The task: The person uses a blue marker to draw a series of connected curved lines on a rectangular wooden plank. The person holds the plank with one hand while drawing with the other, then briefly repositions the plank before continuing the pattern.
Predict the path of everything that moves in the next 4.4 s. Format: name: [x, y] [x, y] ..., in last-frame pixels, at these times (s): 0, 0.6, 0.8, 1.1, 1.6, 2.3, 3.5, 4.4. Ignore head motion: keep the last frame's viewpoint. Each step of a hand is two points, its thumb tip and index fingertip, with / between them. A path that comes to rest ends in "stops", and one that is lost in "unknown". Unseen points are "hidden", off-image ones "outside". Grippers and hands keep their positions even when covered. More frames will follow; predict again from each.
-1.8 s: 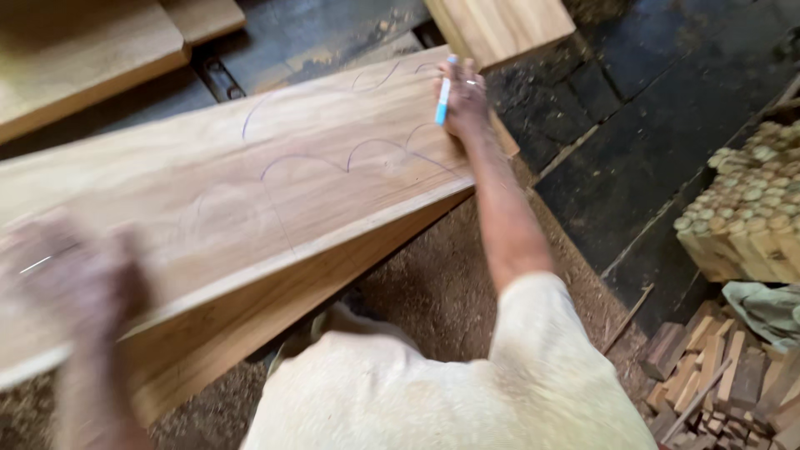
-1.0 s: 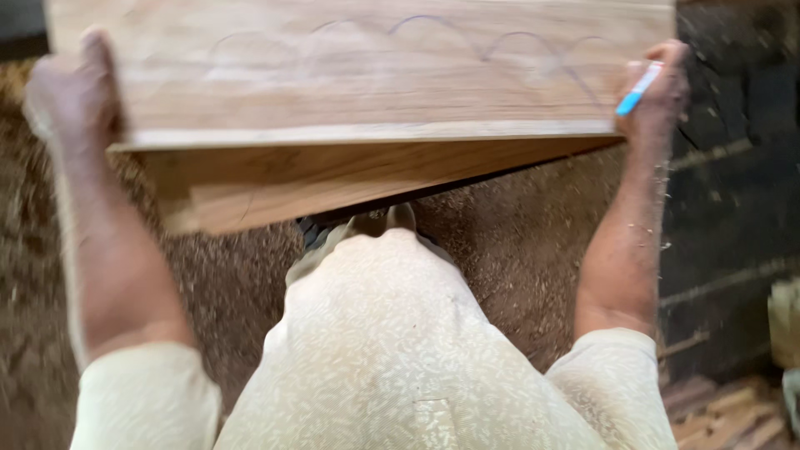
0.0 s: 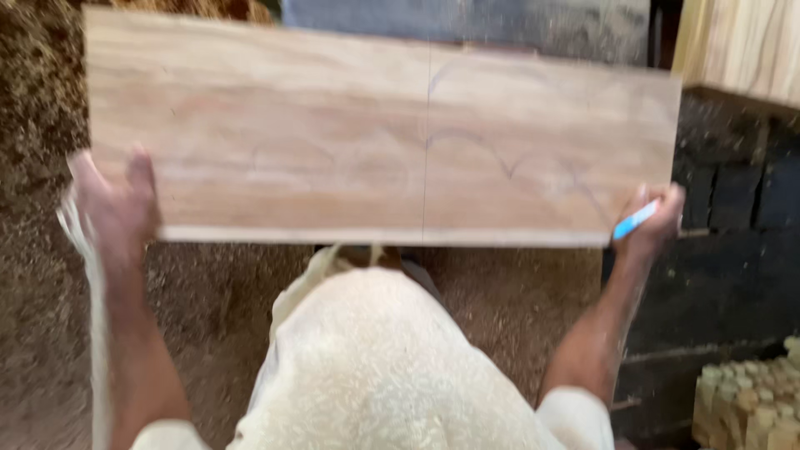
wide wooden plank with scalloped lines: [388, 140] [379, 86] [380, 59] [382, 10] stops
narrow wooden plank with notched ends: [396, 188] [396, 188] [396, 188] [396, 188] [403, 293] [371, 81] [346, 148] [349, 153]
blue and white marker: [638, 219] [639, 172] [656, 128] [706, 204] [746, 270] [672, 121] [649, 148] [516, 83]
left hand: [137, 154]/[84, 157] [104, 123]/[69, 101] [103, 67]/[64, 49] [90, 182]/[102, 193] [141, 270]/[172, 280] [43, 48]/[58, 84] [103, 142]/[19, 119] [145, 98]/[70, 65]
right hand: [646, 190]/[656, 197] [679, 146]/[673, 156] [686, 118]/[674, 132] [725, 188]/[698, 198] [720, 256]/[710, 266] [685, 98]/[686, 103] [639, 124]/[651, 125] [514, 64]/[532, 39]

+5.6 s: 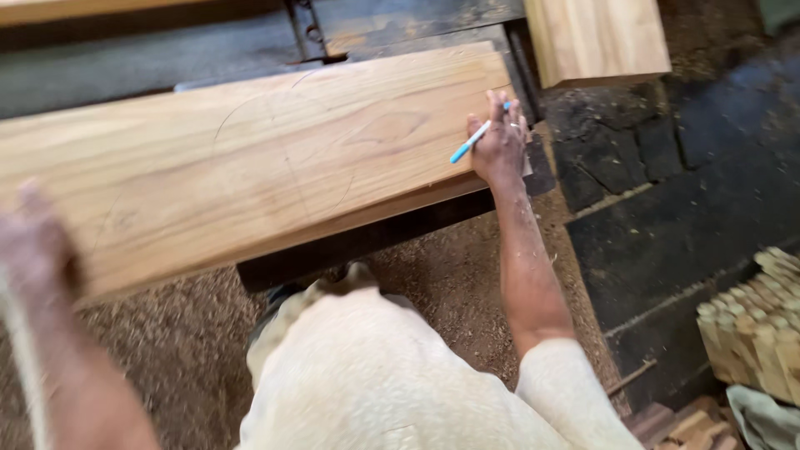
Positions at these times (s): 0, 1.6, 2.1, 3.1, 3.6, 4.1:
narrow wooden plank with notched ends: [250, 181] [227, 159] [232, 157] [236, 192] [217, 195] [228, 196]
blue and white marker: [478, 135] [223, 215] [155, 217] [326, 188] [344, 100] [486, 156]
right hand: [472, 117]/[495, 88] [199, 194]/[208, 202] [118, 217]/[112, 195] [325, 175]/[322, 157] [338, 82]/[339, 54] [484, 138]/[498, 120]

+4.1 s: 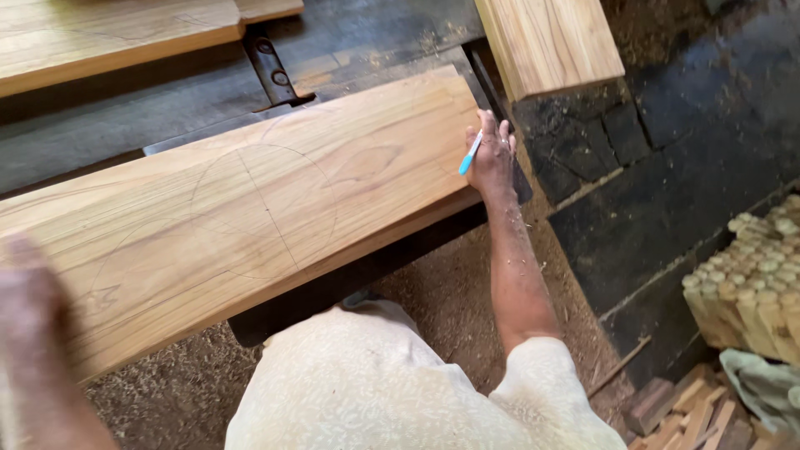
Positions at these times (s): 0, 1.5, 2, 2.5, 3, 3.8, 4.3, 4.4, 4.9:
narrow wooden plank with notched ends: [231, 225] [248, 216] [277, 185] [255, 199] [202, 213] [202, 204] [202, 198] stops
blue and white marker: [474, 148] [450, 142] [440, 115] [437, 104] [106, 223] [248, 211] [423, 116] [428, 124] [526, 137]
right hand: [469, 131]/[481, 112] [444, 120]/[450, 96] [431, 94]/[437, 79] [425, 87]/[429, 68] [72, 212]/[49, 191] [227, 199]/[223, 172] [412, 99]/[421, 73] [417, 102]/[426, 78] [500, 115]/[494, 109]

